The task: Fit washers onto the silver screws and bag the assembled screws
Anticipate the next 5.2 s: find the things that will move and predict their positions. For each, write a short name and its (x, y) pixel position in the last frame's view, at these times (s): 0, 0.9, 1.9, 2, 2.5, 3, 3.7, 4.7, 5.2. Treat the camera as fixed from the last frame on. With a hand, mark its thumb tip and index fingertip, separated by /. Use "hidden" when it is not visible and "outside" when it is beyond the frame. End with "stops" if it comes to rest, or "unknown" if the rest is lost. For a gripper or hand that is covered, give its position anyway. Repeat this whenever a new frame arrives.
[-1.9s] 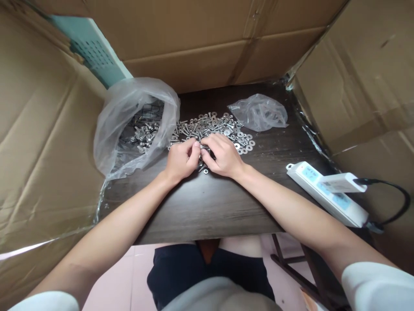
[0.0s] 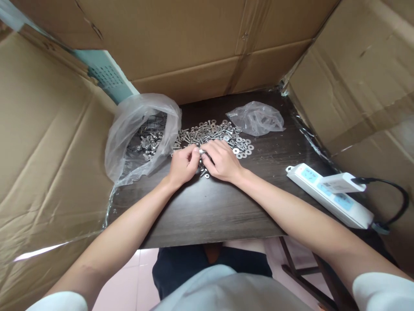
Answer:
left hand: (199, 148)/(192, 161) (199, 151)/(193, 163) (202, 154)/(195, 165) stops
right hand: (202, 154)/(200, 154) (203, 156)/(200, 155) (205, 159)/(205, 161) (205, 159)/(205, 160) (204, 157)/(205, 162) (206, 159)/(206, 161) (206, 158)/(206, 162) (206, 156)/(208, 163) (207, 159)/(207, 160)

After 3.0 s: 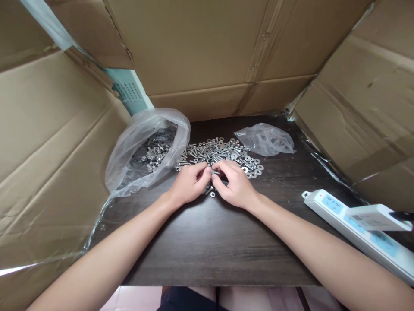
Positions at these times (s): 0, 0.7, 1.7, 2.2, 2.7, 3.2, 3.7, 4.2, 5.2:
left hand: (212, 169)/(203, 181) (211, 170)/(202, 182) (213, 172)/(204, 182) (212, 171)/(205, 182) (211, 170)/(206, 179) (211, 171)/(208, 178) (210, 172)/(207, 177) (211, 173)/(209, 178) (212, 179)/(213, 176)

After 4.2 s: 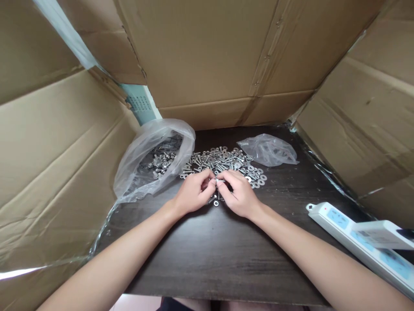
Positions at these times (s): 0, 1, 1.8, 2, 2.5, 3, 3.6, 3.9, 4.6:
silver screw with washer: (219, 181) (219, 181) (163, 153) hidden hidden hidden hidden hidden hidden
left hand: (215, 182)/(213, 186) (216, 188)/(217, 184) (164, 154)/(162, 153) (165, 159)/(163, 154) (207, 194)/(210, 193) (209, 189)/(209, 190) (206, 175)/(205, 176) (213, 186)/(217, 188) (213, 185)/(225, 180)
right hand: (218, 182)/(218, 186) (220, 180)/(223, 189) (225, 175)/(226, 171) (225, 177)/(224, 171) (223, 187)/(218, 187) (229, 180)/(223, 184) (210, 191)/(209, 190) (243, 174)/(240, 176) (255, 180)/(243, 181)

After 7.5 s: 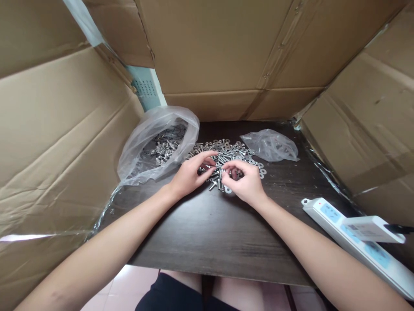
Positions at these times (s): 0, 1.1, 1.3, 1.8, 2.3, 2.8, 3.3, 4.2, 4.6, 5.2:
silver screw: (214, 165) (217, 168) (217, 169) (214, 167) (220, 172) (217, 172) stops
left hand: (214, 170)/(218, 155) (214, 170)/(216, 165) (215, 169)/(215, 168) (214, 168)/(213, 165) (220, 176)/(221, 170) (219, 178)/(222, 170) (217, 176)/(216, 171) (215, 174)/(211, 173) stops
right hand: (224, 174)/(222, 172) (221, 168)/(215, 167) (221, 168)/(218, 170) (226, 175)/(234, 186) (226, 167)/(225, 177) (222, 169)/(226, 179) (224, 167)/(226, 179) (220, 173)/(218, 172) (219, 172)/(216, 168) (226, 176)/(216, 167)

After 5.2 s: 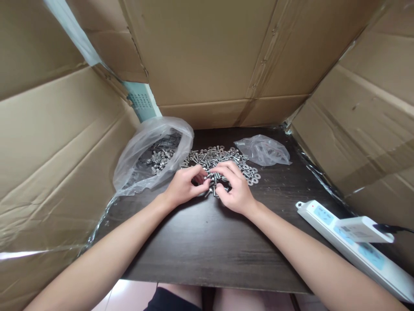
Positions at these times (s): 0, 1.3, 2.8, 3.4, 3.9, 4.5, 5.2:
right hand: (220, 183)/(210, 174) (216, 177)/(214, 178) (216, 177)/(214, 179) (215, 181)/(212, 179) (214, 179)/(213, 180) (214, 180)/(214, 183) (215, 176)/(218, 185)

